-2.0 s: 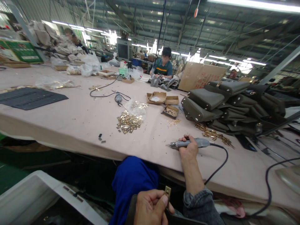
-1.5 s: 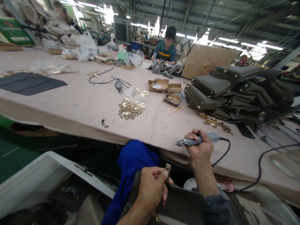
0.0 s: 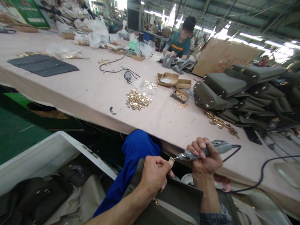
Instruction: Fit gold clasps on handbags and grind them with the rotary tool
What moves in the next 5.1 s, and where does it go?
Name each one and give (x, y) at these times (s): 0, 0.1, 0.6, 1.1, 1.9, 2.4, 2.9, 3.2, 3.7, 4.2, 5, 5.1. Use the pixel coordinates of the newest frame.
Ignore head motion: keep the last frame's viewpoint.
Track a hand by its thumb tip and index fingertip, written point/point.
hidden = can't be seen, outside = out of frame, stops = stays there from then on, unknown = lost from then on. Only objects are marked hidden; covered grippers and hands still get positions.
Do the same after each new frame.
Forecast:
grey corded rotary tool: (204, 151) (205, 152) (207, 152) (211, 154) (216, 156) (218, 155) (216, 155) (215, 155) (215, 154) (219, 157) (228, 159) (229, 158)
gold metal clasp: (171, 162) (171, 161) (171, 162) (172, 162) (173, 163) (173, 162) (173, 164) (172, 165) (174, 164) (174, 163) (178, 164) (179, 164)
olive green handbag: (173, 203) (174, 204) (174, 204) (175, 205) (175, 207) (175, 207) (175, 207) (175, 208) (177, 209) (175, 210) (180, 218) (180, 219)
left hand: (175, 159)/(172, 173) (175, 159)/(172, 173) (175, 159)/(172, 173) (174, 160)/(173, 174) (174, 160)/(173, 175) (174, 160)/(175, 175) (175, 158)/(174, 176) (175, 157)/(175, 176) (176, 163)/(177, 173) (175, 169)/(176, 161) (181, 167)/(181, 175) (182, 168)/(182, 175)
right hand: (208, 145)/(210, 145) (208, 146)/(210, 145) (211, 148)/(213, 147) (214, 149)/(214, 148) (219, 153)/(217, 150) (219, 151)/(218, 149) (218, 150)/(216, 148) (215, 148)/(214, 148) (218, 146)/(220, 146) (225, 149)/(225, 150) (232, 150)/(231, 153) (234, 151)/(233, 153)

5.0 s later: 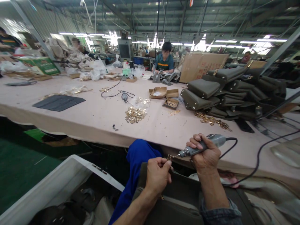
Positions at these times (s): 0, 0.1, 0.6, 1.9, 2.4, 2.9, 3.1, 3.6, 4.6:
grey corded rotary tool: (202, 145) (203, 144) (195, 129) (179, 138) (177, 143) (181, 143) stops
olive green handbag: (174, 200) (175, 200) (176, 186) (175, 184) (171, 185) (171, 185) (170, 187) (169, 186) (168, 192)
left hand: (171, 160)/(173, 167) (172, 160)/(174, 167) (172, 155)/(173, 165) (172, 153)/(175, 160) (169, 151)/(172, 162) (170, 161)/(171, 152) (169, 164)/(167, 152) (169, 161)/(168, 151) (169, 157)/(175, 161)
right hand: (202, 138)/(204, 140) (203, 138)/(205, 140) (194, 117)/(197, 124) (179, 154)/(174, 145) (170, 155)/(168, 150) (172, 156)/(170, 149) (172, 156)/(169, 149) (171, 154)/(168, 148) (170, 153)/(168, 149)

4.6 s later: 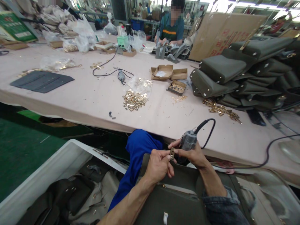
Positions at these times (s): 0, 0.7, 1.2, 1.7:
olive green handbag: (171, 194) (175, 189) (172, 187) (171, 187)
left hand: (173, 156)/(179, 159) (173, 152)/(175, 160) (173, 152)/(173, 158) (171, 151)/(170, 157)

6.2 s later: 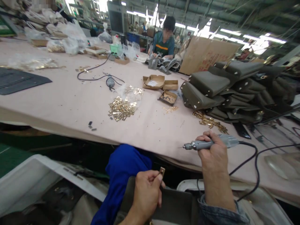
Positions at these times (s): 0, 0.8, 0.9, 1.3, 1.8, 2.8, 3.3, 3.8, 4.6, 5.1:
grey corded rotary tool: (211, 143) (202, 163) (202, 163) (202, 163) (202, 164) (203, 166) (205, 168) (207, 171) (201, 167) (197, 162)
gold metal clasp: (162, 171) (160, 177) (160, 178) (160, 178) (160, 179) (160, 179) (160, 180) (159, 181) (160, 185) (161, 184)
olive green handbag: (166, 207) outside outside outside outside outside outside stops
left hand: (164, 174)/(165, 188) (161, 179)/(164, 192) (161, 180)/(164, 193) (160, 180)/(164, 194) (160, 180)/(164, 195) (160, 181)/(163, 195) (161, 178)/(163, 195) (162, 177)/(164, 197) stops
right hand: (206, 132)/(211, 134) (191, 147)/(197, 150) (191, 147)/(197, 151) (191, 147)/(196, 151) (190, 148)/(196, 151) (192, 147)/(197, 152) (194, 149)/(198, 153) (194, 151)/(198, 155) (192, 148)/(196, 152) (186, 146)/(194, 151)

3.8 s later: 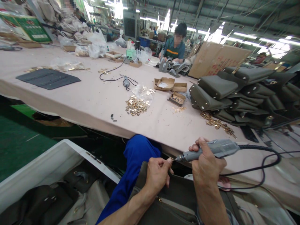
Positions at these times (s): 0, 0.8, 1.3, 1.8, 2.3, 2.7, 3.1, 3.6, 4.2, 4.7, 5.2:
grey corded rotary tool: (210, 151) (205, 149) (202, 148) (201, 148) (210, 152) (213, 153) (212, 154) (211, 154) (211, 154) (212, 135) (203, 136)
olive green handbag: (171, 201) (171, 201) (171, 201) (171, 201) (171, 202) (172, 204) (173, 204) (172, 205) (172, 205) (175, 195) (177, 187)
right hand: (200, 136)/(204, 140) (198, 134)/(202, 140) (194, 135)/(200, 140) (193, 136)/(199, 140) (201, 138)/(206, 142) (203, 140)/(208, 143) (203, 140)/(208, 143) (202, 140)/(207, 144) (201, 141)/(206, 144) (209, 126)/(214, 131) (202, 128)/(208, 133)

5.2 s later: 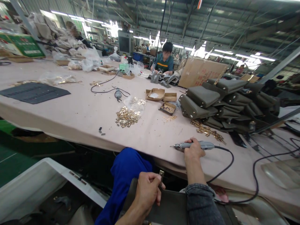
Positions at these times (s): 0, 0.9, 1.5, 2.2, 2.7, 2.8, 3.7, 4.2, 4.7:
gold metal clasp: (161, 176) (160, 174) (161, 174) (161, 171) (161, 172) (160, 172) (159, 173) (151, 172) (147, 172)
olive green handbag: (166, 208) (165, 211) (162, 218) (164, 214) (164, 218) (162, 219) (159, 223) outside outside
left hand: (164, 171)/(165, 187) (162, 179)/(164, 182) (160, 178)/(163, 184) (161, 175)/(164, 182) (161, 174)/(164, 178) (162, 175)/(165, 178) (163, 174)/(164, 179) (152, 171)/(154, 181) (148, 172)/(151, 181)
right hand: (192, 137)/(197, 142) (195, 138)/(200, 145) (195, 140)/(199, 144) (192, 152)/(197, 148) (169, 167)/(165, 160) (164, 171)/(159, 164) (162, 170)/(156, 166) (167, 216)/(165, 194) (163, 176)/(160, 167)

